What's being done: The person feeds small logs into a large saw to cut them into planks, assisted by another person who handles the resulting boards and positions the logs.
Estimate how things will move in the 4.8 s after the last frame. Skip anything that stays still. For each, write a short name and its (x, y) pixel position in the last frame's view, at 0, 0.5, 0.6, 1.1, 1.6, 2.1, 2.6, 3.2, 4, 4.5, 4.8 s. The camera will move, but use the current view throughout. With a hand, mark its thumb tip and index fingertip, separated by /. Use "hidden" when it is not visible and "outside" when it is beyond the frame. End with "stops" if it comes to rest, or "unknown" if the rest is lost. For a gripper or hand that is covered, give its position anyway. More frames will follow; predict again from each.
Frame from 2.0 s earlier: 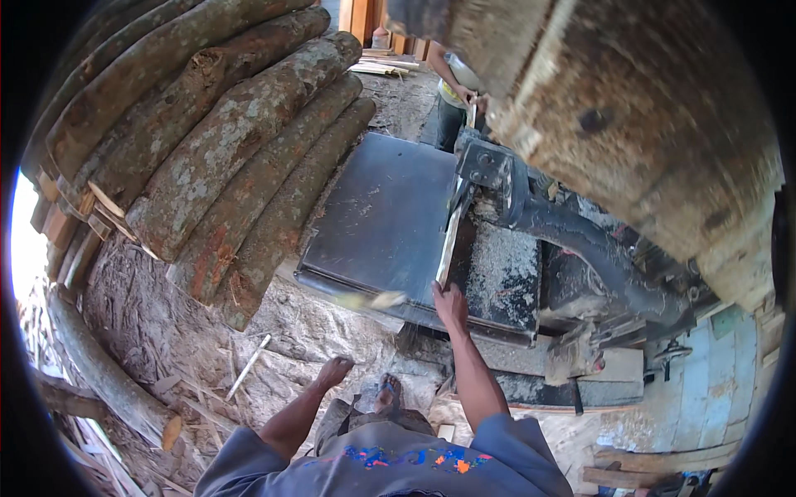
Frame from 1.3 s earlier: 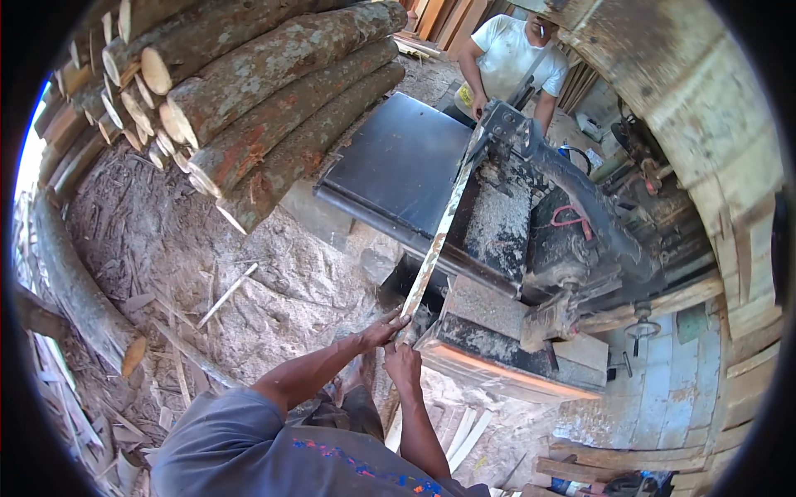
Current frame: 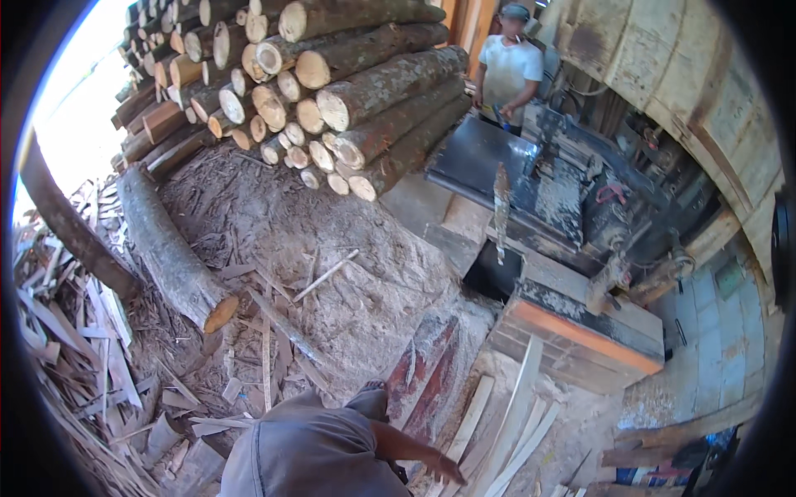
slim knotty lichen-covered log: outside outside outside outside outside outside outside (483, 156) (500, 149) stops
long-handled brush with blue tip: hidden hidden hidden hidden hidden hidden hidden hidden (615, 304) (612, 312) (581, 271)
left hand: (466, 475)/(463, 476) (382, 300)/(381, 296) (369, 265)/(362, 265) (274, 61)/(267, 67) outside outside (367, 6)/outside (456, 231)/(456, 210) (412, 335)/(399, 325) (488, 277)/(480, 274) (438, 289)/(430, 289)
right hand: (457, 452)/(448, 454) (483, 321)/(485, 323) (501, 278)/(502, 284) (435, 227)/(434, 230) (411, 184)/(411, 189) (394, 177)/(394, 181) (470, 284)/(468, 288) (564, 389)/(561, 388) (611, 314)/(613, 315) (595, 338)/(609, 331) (565, 307)/(576, 302)

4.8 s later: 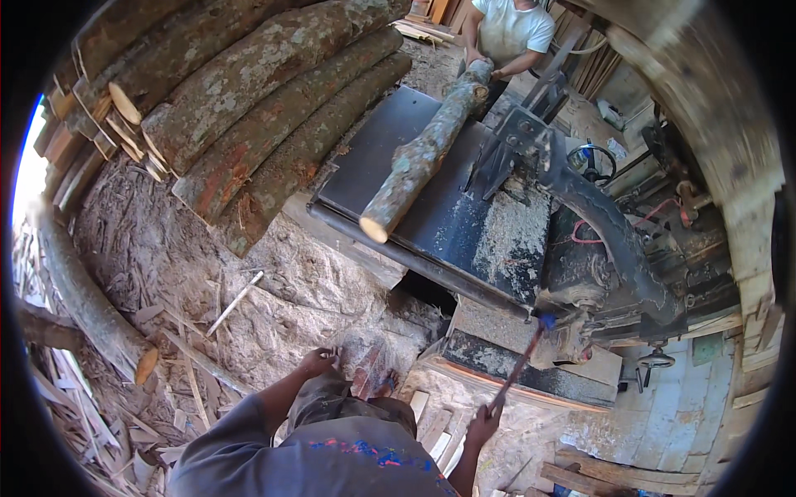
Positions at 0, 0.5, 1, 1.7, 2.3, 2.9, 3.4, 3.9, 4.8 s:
slim knotty lichen-covered log: (429, 147) (429, 147) (429, 147) (429, 147) (429, 147) (451, 226) (403, 349) (340, 489) (545, 320)
long-handled brush with blue tip: (517, 367) (493, 201) (462, 216) (548, 396) (560, 384) stops
wavy bark-backed slab: hidden hidden hidden hidden hidden hidden hidden (393, 385) (441, 363)
left hand: (334, 359)/(328, 351) (267, 362)/(266, 360) (288, 397)/(283, 391) (304, 398)/(303, 390) (400, 293)/(378, 273) (387, 351)/(373, 317) (346, 420)/(336, 383) (313, 493)/(304, 459) (374, 201)/(361, 179)
right hand: (485, 406)/(503, 397) (482, 230)/(484, 232) (447, 242)/(461, 233) (525, 420)/(537, 413) (453, 293)/(451, 294) (403, 305)/(419, 298) (364, 383)/(382, 367) (343, 446)/(353, 435) outside

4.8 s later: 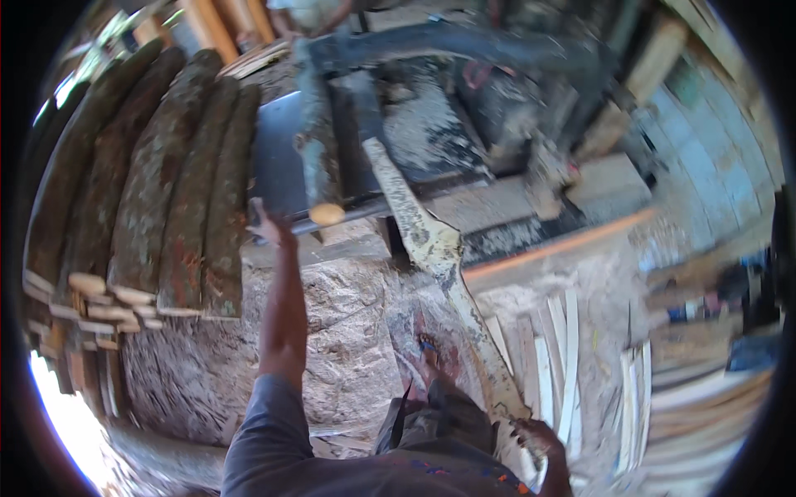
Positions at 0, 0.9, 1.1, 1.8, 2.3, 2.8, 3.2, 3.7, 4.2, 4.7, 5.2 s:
slim knotty lichen-covered log: (317, 137) (317, 137) (317, 137) (317, 137) (273, 98) (268, 228) (318, 404) (368, 478) (323, 254) (322, 162) (322, 162)
long bark-backed slab: hidden hidden hidden hidden hidden hidden (376, 269) (404, 335) (441, 296) (491, 454) hidden
left hand: (284, 200)/(265, 195) (349, 365)/(345, 355) (346, 392)/(341, 388) (342, 238)/(334, 240) (354, 224)/(343, 224) (370, 317)/(353, 302) (389, 396)/(369, 376) (422, 475)/(398, 448) (382, 342)/(361, 322) (397, 291)/(397, 283) (419, 418)/(413, 405)
right hand: (518, 426)/(514, 429) (560, 475)/(563, 474) (479, 406)/(478, 401) (395, 205)/(398, 209) (363, 215)/(383, 206) (378, 302)/(398, 282) (397, 384)/(417, 357) (434, 447)/(438, 430) (519, 454)/(514, 458) outside outside

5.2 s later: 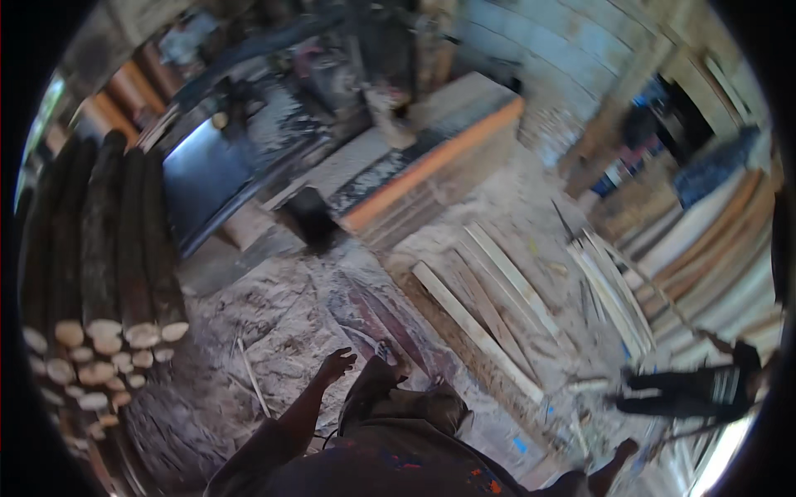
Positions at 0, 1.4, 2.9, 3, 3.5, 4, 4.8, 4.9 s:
slim knotty lichen-covered log: (221, 106) (215, 146) (254, 347) (243, 338) (208, 206) (190, 135) stops
thin bark-backed slab: hidden hidden (266, 315) (253, 295) (233, 266) (427, 416) hidden hidden
left hand: (355, 356)/(351, 350) (262, 206)/(260, 212) (367, 435)/(344, 425) (372, 428)/(352, 417) (313, 356)/(313, 353) (334, 407)/(339, 404) (354, 359)/(377, 357) (345, 351)/(371, 346)
right hand: (629, 425)/(628, 426) (268, 201)/(279, 197) (371, 435)/(365, 404) (379, 426)/(376, 397) (264, 290)/(274, 291) (494, 468)/(502, 458) (423, 356)/(425, 343) (387, 350)/(386, 335)

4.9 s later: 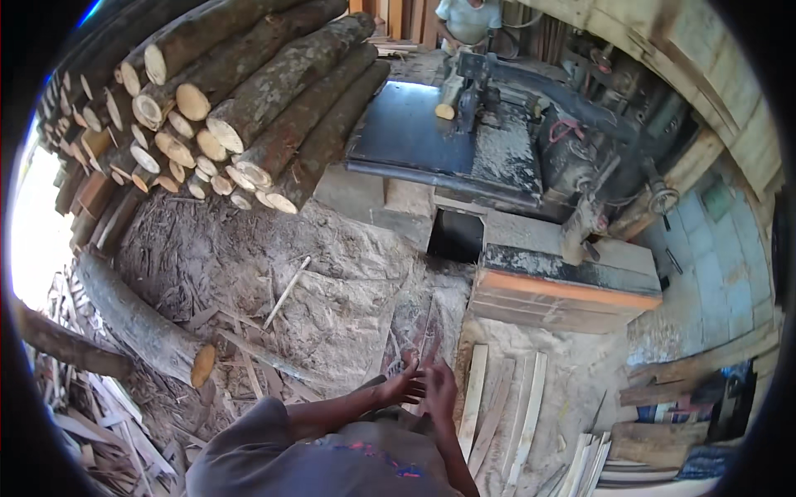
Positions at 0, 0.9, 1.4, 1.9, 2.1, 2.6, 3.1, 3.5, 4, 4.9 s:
slim knotty lichen-covered log: (451, 89) (451, 89) (451, 89) (446, 128) (437, 146) (426, 229) (422, 250) (449, 128) stops
wide pale sawn plank: hidden hidden (458, 137) (458, 163) (452, 173) (447, 231) (448, 290) (448, 318) (481, 401) (481, 401)
left hand: (413, 365)/(429, 378) (388, 280)/(388, 290) (438, 162)/(418, 153) (431, 223)/(417, 218) (423, 257)/(409, 248) (402, 345)/(389, 324) (402, 366)/(391, 347) (469, 276)/(455, 257) (394, 388)/(395, 379) (439, 183)/(416, 176)
right hand: (434, 389)/(444, 379) (473, 268)/(476, 277) (464, 162)/(473, 166) (445, 226)/(456, 226) (440, 257)/(452, 253) (424, 344)/(438, 332) (440, 416)/(430, 412) (447, 483)/(455, 479) (486, 489)/(475, 487) (471, 211)/(470, 217)

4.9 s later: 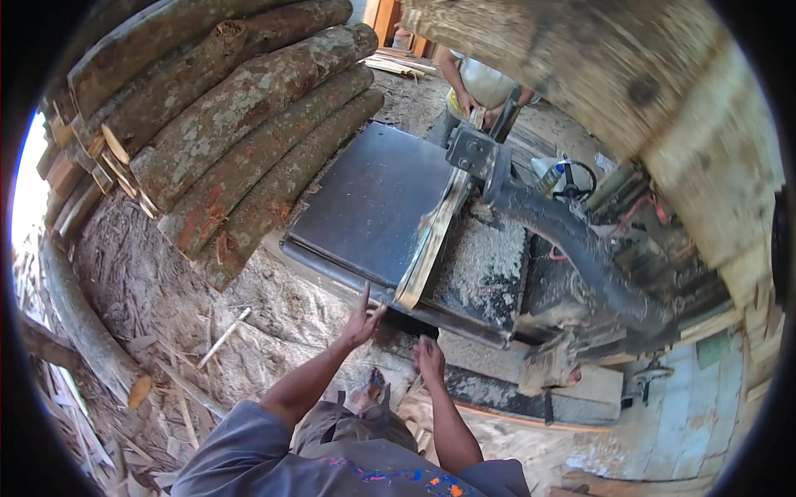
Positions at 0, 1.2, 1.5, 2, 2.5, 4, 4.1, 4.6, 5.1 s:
slim knotty lichen-covered log: (433, 236) (343, 430) hidden hidden hidden hidden hidden hidden hidden
narrow pale sawn plank: hidden hidden (345, 462) outside (378, 460) stops
knobby tapered offcut slab: hidden hidden (317, 446) outside hidden hidden hidden hidden hidden
thick lichen-covered log: (143, 43) (143, 43) (143, 43) hidden hidden (175, 46) (168, 52) (304, 171) (365, 215)
left hand: (386, 308)/(362, 283) (322, 479)/(320, 450) outside/(307, 487) outside unknown
right hand: (422, 339)/(420, 340) (326, 484)/(337, 468) outside outside unknown

